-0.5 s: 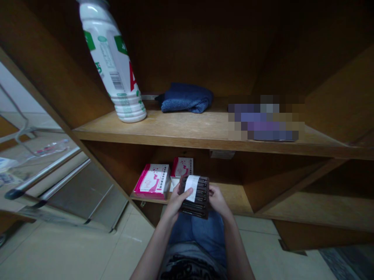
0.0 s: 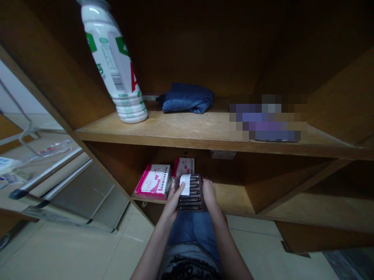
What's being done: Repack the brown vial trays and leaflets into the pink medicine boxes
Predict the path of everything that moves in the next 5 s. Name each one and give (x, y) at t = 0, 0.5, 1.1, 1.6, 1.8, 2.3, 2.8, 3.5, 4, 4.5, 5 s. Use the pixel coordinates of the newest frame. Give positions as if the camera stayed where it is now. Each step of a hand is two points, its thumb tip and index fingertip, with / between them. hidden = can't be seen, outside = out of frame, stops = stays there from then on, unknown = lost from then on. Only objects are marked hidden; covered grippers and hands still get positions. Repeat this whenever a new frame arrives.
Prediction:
brown vial tray: (191, 193) (194, 193) (193, 193) (193, 191) (193, 190) (190, 191) (188, 184) (189, 180) (191, 177) hidden hidden
white folded leaflet: (185, 184) (189, 185) (191, 185) (192, 183) (192, 182) (191, 182) (191, 177) hidden hidden hidden hidden
pink and white medicine box: (184, 166) (192, 167) (195, 167) (195, 168) (195, 166) (195, 166) (195, 166) (194, 164) (194, 167) (195, 172) (194, 171)
left hand: (186, 181)/(186, 179) (189, 184)/(193, 185) (190, 184)/(192, 184) (192, 182)/(191, 177) (192, 181)/(191, 178) (185, 176)/(189, 177) (182, 181)/(180, 179) (193, 194)/(177, 178) (197, 202)/(186, 183) (190, 193)/(187, 186) (194, 199)/(187, 180)
right hand: (199, 183)/(196, 177) (206, 179)/(202, 179) (208, 179)/(206, 181) (206, 180)/(204, 181) (202, 187)/(205, 177) (192, 201)/(188, 187) (191, 193)/(187, 179) (191, 184)/(193, 168) (195, 177)/(196, 167) (205, 185)/(201, 176) (206, 185)/(201, 177)

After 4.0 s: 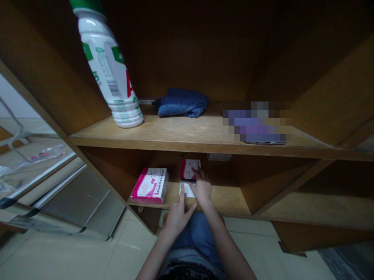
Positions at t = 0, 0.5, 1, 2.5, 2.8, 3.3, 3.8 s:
pink and white medicine box: (191, 170) (191, 174) (191, 174) (192, 177) (193, 175) (148, 181) (146, 180)
stack of pink and white medicine boxes: (150, 185) (150, 185) (150, 185) (150, 185) (150, 185) (150, 185) (148, 201)
left hand: (194, 205)/(183, 187) (186, 196)/(184, 189) (191, 202)/(184, 183) (190, 182)/(187, 178) (194, 188)/(185, 174) (143, 185)/(137, 175) (138, 172)/(148, 180)
right hand: (192, 180)/(193, 170) (202, 187)/(197, 179) (202, 188)/(198, 180) (200, 184)/(199, 179) (205, 187)/(205, 176) (158, 206)/(159, 183) (165, 178)/(167, 173)

